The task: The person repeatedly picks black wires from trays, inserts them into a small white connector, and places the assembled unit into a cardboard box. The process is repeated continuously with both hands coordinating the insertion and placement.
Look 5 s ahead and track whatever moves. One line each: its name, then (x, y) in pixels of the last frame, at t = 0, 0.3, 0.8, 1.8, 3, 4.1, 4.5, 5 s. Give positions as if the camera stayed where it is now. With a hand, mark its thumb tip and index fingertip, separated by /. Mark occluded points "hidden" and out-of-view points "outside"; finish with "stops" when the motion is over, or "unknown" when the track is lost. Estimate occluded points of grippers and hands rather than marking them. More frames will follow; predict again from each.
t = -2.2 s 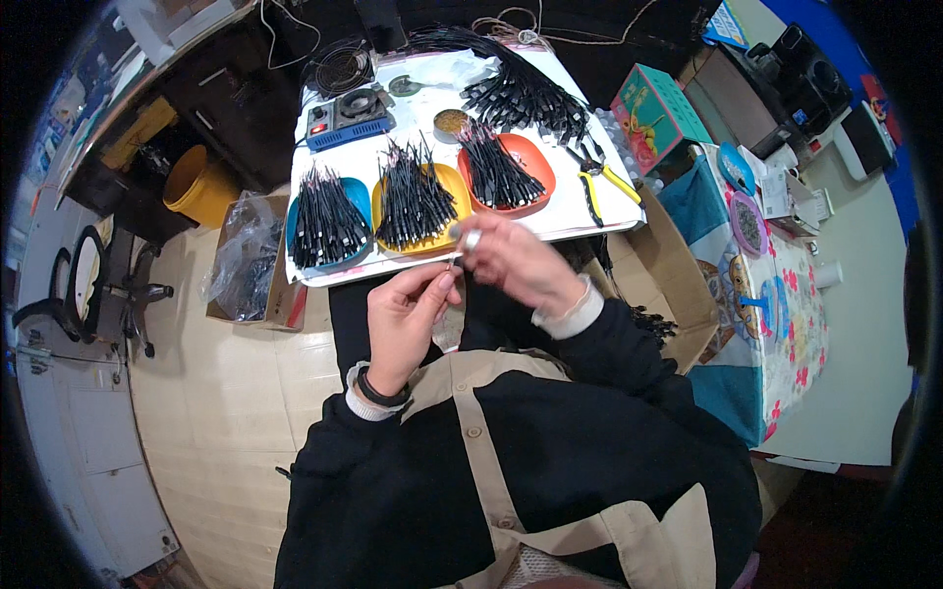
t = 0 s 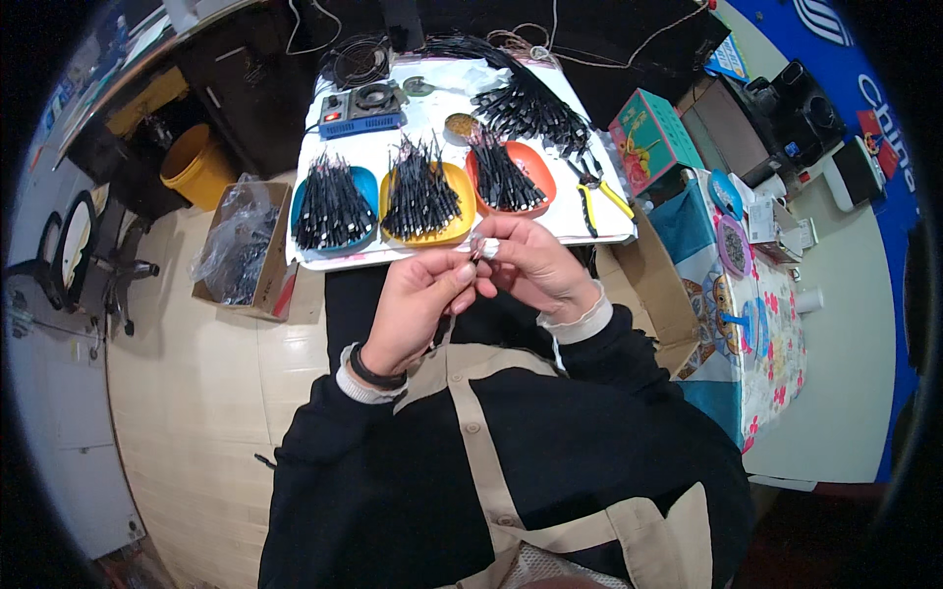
small bunch of black cables: (474, 256) (447, 247) (437, 241) (458, 269) (492, 257) (504, 290) (503, 290) (495, 283)
left hand: (469, 266)/(485, 267) (448, 256)/(460, 256) (434, 249)/(445, 249) (452, 281)/(471, 269) (486, 262)/(501, 260) (497, 297)/(513, 293) (497, 296)/(512, 296) (491, 294)/(503, 288)
right hand: (485, 241)/(471, 238) (497, 172)/(493, 174) (543, 114)/(554, 119) (486, 217)/(470, 214) (522, 258)/(522, 246) (527, 278)/(500, 267) (517, 279)/(495, 260) (516, 252)/(501, 252)

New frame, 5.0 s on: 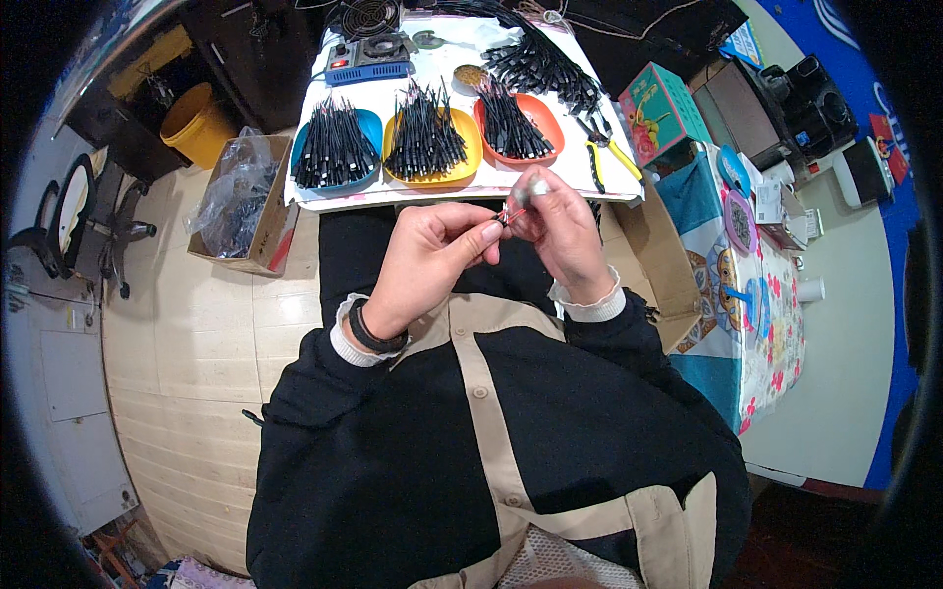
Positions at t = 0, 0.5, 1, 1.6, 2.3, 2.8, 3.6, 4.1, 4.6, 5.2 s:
small bunch of black cables: (501, 219) (502, 222) (497, 246) (497, 236) (503, 243) (498, 257) (504, 270) (499, 260) (499, 279) (503, 274)
left hand: (497, 229)/(509, 226) (498, 231)/(507, 238) (489, 250)/(497, 261) (477, 254)/(496, 228) (480, 268)/(494, 235) (490, 263)/(503, 264) (493, 276)/(504, 265) (484, 266)/(495, 257) (491, 281)/(500, 279) (493, 278)/(508, 266)
right hand: (524, 189)/(508, 190) (515, 203)/(518, 221) (525, 250)/(518, 225) (521, 232)/(512, 240) (521, 238)/(513, 249) (524, 259)/(518, 241) (525, 268)/(523, 259) (523, 262)/(520, 245) (525, 279)/(519, 267) (520, 277)/(518, 258)

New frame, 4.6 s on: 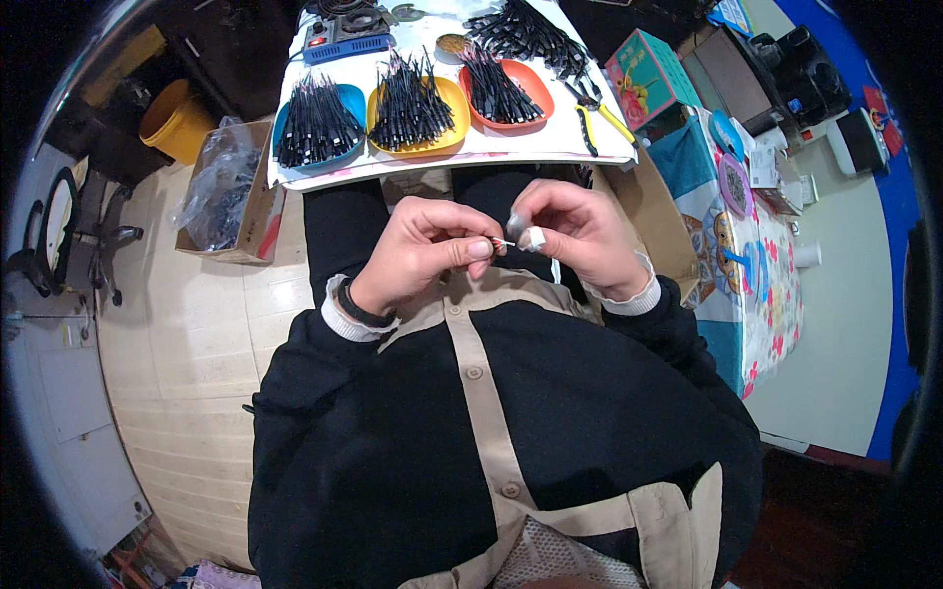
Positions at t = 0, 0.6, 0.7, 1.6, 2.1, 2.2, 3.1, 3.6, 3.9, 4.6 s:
small bunch of black cables: (497, 244) (501, 238) (498, 229) (410, 79) (411, 87) (410, 89) (329, 45) (331, 47) (338, 43) (811, 201)
left hand: (488, 247)/(497, 244) (490, 243)/(505, 230) (486, 236)/(500, 221) (439, 47)/(439, 46) (439, 54)/(439, 54) (443, 56)/(444, 57) (343, 25)/(344, 19) (345, 26)/(347, 20) (361, 19)/(357, 18) (439, 130)/(448, 118)
right hand: (523, 243)/(516, 231) (518, 240)/(515, 221) (516, 235)/(515, 212) (464, 210)/(457, 200) (462, 215)/(452, 209) (461, 217)/(452, 210) (463, 217)/(453, 208) (462, 218)/(452, 211) (466, 193)/(454, 184) (777, 213)/(757, 206)

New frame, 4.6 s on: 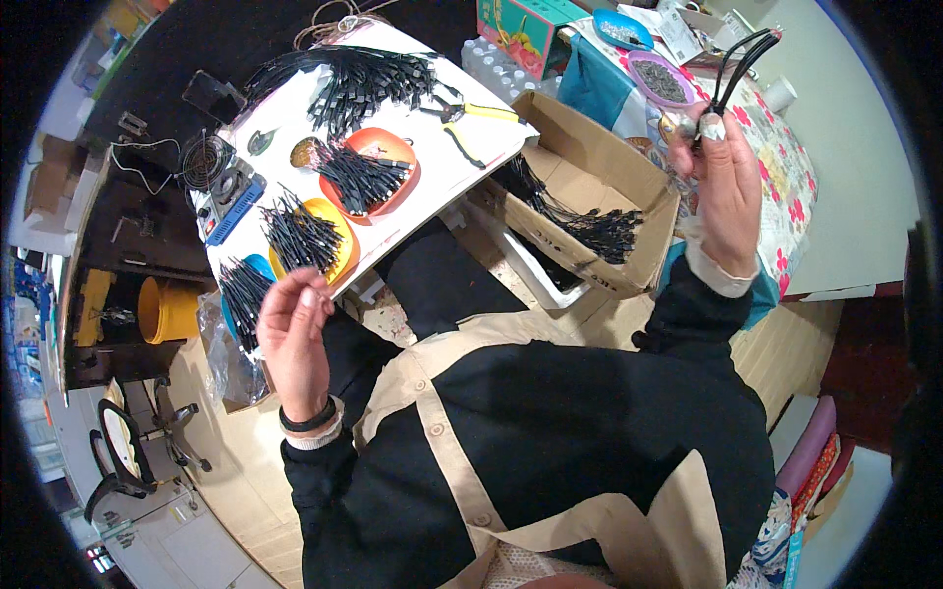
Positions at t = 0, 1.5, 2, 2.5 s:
left hand: (309, 291)/(311, 270) (409, 453)/(391, 434) (256, 569)/(264, 547) outside
right hand: (695, 122)/(668, 125) (281, 97)/(279, 100) (231, 282)/(235, 281) (184, 372)/(189, 365)

